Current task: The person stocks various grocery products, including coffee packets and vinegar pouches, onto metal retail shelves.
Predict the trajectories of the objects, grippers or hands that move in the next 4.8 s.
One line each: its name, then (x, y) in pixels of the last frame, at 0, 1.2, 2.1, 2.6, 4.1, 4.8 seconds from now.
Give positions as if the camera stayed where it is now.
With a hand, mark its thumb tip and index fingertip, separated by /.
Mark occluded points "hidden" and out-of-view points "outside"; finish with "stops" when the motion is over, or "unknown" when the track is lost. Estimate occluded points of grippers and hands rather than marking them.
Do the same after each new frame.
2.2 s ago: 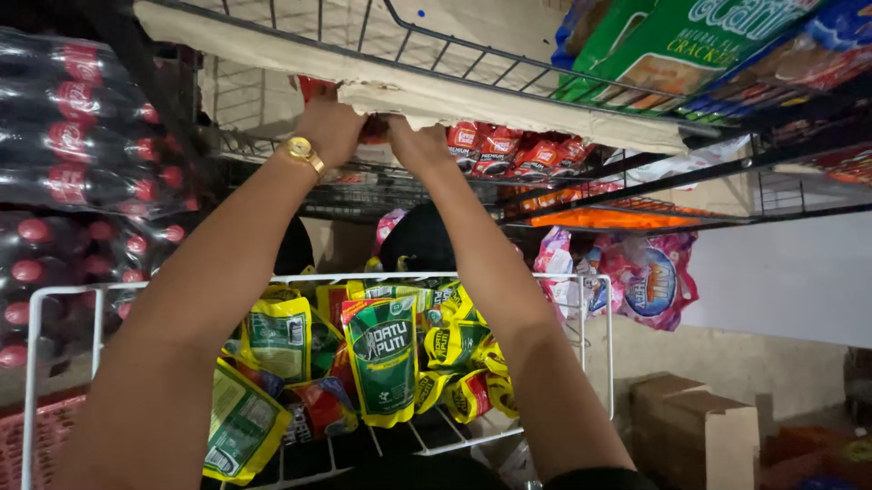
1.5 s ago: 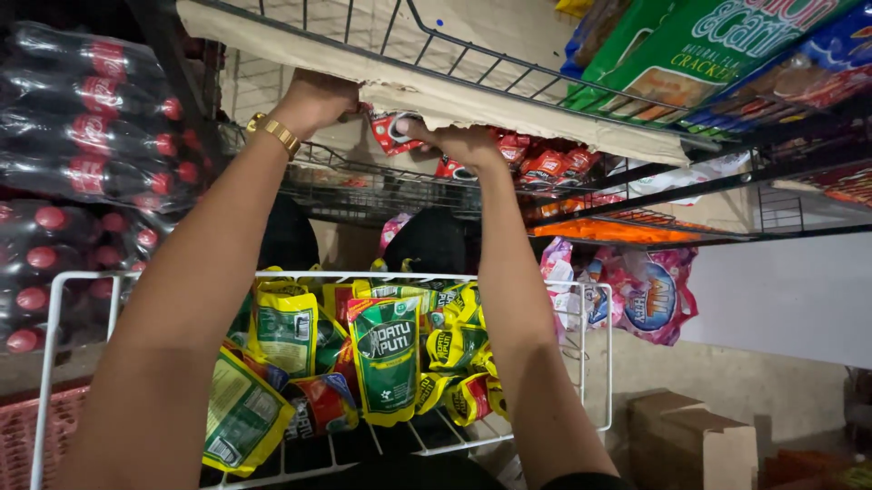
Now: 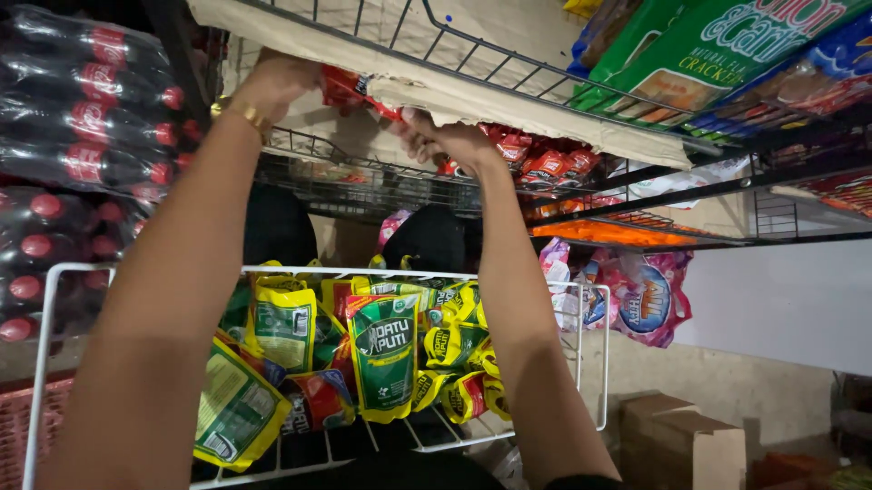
bunch of red coffee packets: (371, 98) (389, 119) (411, 226) outside outside outside
left hand: (319, 81)/(324, 78) (331, 90)/(334, 61) (385, 242)/(380, 218) outside outside outside
right hand: (405, 111)/(398, 141) (429, 136)/(428, 145) (434, 245)/(448, 215) outside outside outside

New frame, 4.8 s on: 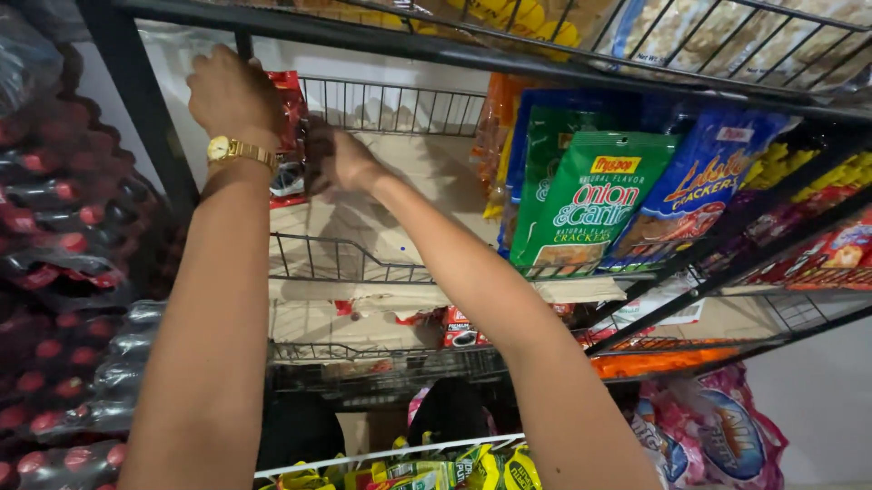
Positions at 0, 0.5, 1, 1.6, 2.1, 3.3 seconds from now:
left hand: (255, 65)/(231, 65) (278, 80)/(268, 87) (269, 89)/(264, 83) (291, 113)/(272, 98) (292, 112)/(269, 96) (284, 125)/(258, 99)
right hand: (320, 168)/(301, 142) (325, 136)/(319, 146) (311, 159)/(301, 149) (302, 177)/(298, 154) (307, 167)/(303, 134) (321, 196)/(303, 177)

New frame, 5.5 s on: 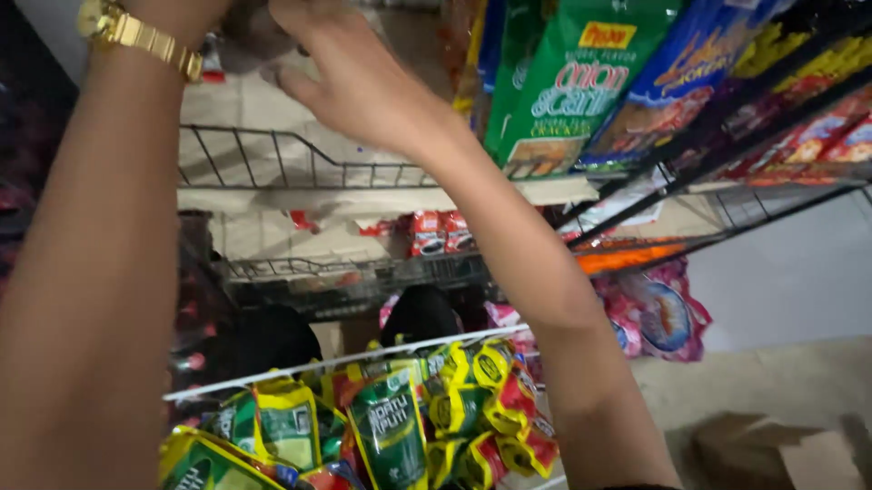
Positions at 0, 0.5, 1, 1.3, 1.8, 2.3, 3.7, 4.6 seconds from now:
bunch of red coffee packets: (428, 233) (428, 233) (428, 233) (421, 243) (409, 236) (412, 236) (409, 237) (375, 251)
right hand: (282, 81)/(279, 31) (436, 275)/(427, 271) (447, 229)/(446, 208) (446, 232)/(434, 208) (451, 223)/(438, 215) (465, 213)/(462, 207) (467, 225)/(456, 218) (439, 252)/(435, 228)

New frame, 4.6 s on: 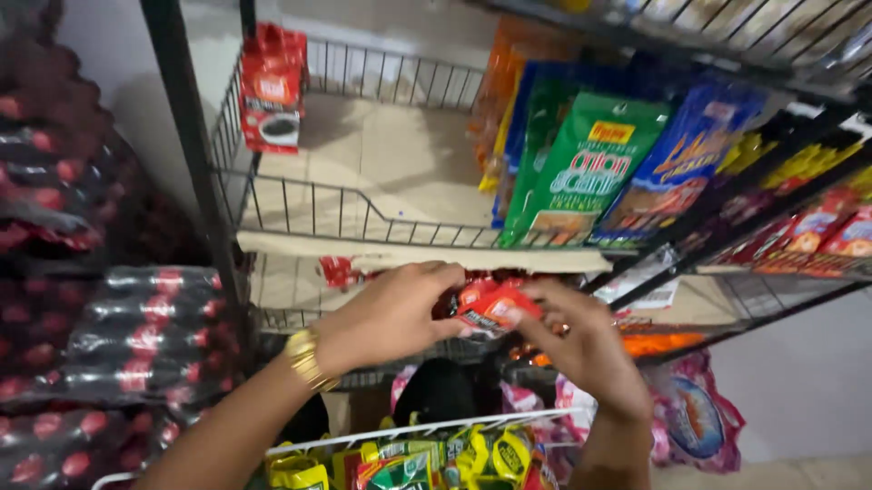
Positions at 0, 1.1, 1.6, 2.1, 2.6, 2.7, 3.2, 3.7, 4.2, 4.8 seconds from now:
bunch of red coffee packets: (490, 308) (299, 139) (301, 143) (303, 137) (298, 134) (298, 133) (296, 132) (295, 133) (289, 139) (289, 139)
left hand: (466, 332)/(464, 290) (284, 109)/(282, 97) (286, 108)/(287, 95) (280, 103)/(276, 90) (277, 97)/(271, 88) (278, 100)/(272, 89) (267, 87)/(267, 85) (225, 95)/(229, 85) (177, 96)/(192, 100) (426, 391)/(431, 376)
right hand: (515, 322)/(513, 298) (306, 128)/(330, 97) (311, 163)/(331, 147) (305, 160)/(334, 155) (312, 158)/(330, 150) (309, 160)/(330, 152) (304, 158)/(336, 169) (304, 159)/(337, 159) (317, 152)/(329, 139) (451, 368)/(440, 359)

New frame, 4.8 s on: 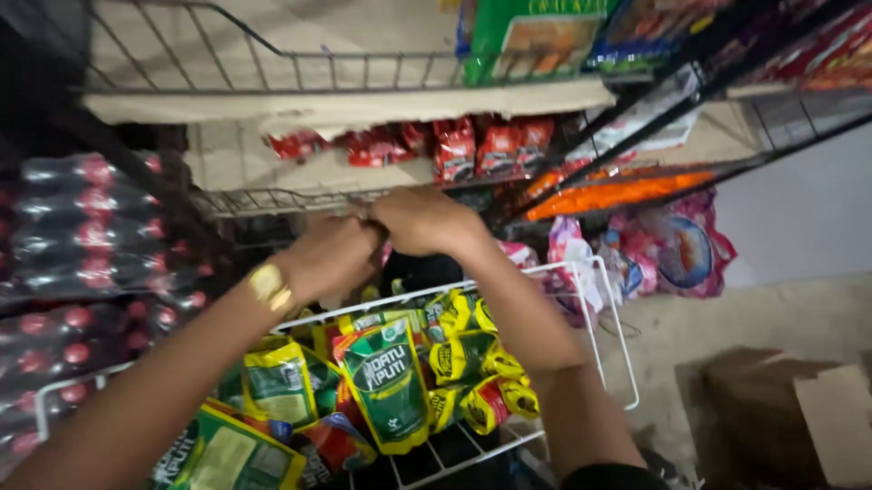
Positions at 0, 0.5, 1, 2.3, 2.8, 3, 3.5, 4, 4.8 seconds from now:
bunch of red coffee packets: (454, 150) (454, 150) (459, 141) (439, 147) (438, 153) (435, 156) (409, 163) outside outside
left hand: (374, 256)/(378, 238) (398, 206)/(408, 186) (448, 195)/(452, 174) (435, 169)/(420, 143) (441, 168)/(421, 153) (437, 168)/(421, 146) (408, 188)/(394, 165) outside outside
right hand: (397, 228)/(385, 219) (430, 187)/(421, 178) (501, 135)/(507, 131) (470, 146)/(468, 135) (440, 162)/(448, 143) (442, 166)/(458, 156) (422, 173)/(419, 150) outside outside

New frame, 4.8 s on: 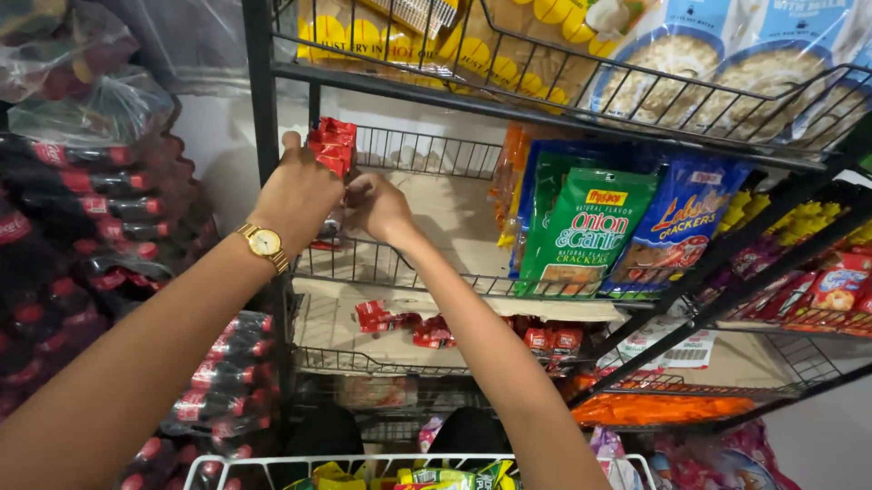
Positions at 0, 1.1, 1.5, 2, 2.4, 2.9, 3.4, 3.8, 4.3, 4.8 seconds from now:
bunch of red coffee packets: (331, 218) (332, 205) (332, 203) (333, 207) (308, 199) hidden hidden hidden hidden hidden
bunch of red coffee packets: (433, 332) (433, 332) (433, 332) (433, 332) (433, 332) (433, 332) (455, 329) (449, 321) (453, 330) (462, 342)
left hand: (319, 196)/(311, 196) (311, 200)/(301, 194) (312, 201)/(301, 198) (312, 205)/(303, 197) (368, 236)/(372, 233) (435, 378)/(436, 376) (433, 344)/(436, 341) (449, 347)/(454, 344) (467, 337)/(449, 333) (476, 334)/(451, 327)
right hand: (346, 206)/(349, 190) (368, 231)/(353, 223) (349, 238)/(354, 227) (356, 239)/(350, 230) (412, 240)/(404, 219) (476, 362)/(480, 357) (471, 321)/(477, 314) (469, 324)/(475, 323) (489, 320)/(489, 321) (495, 331)/(490, 327)

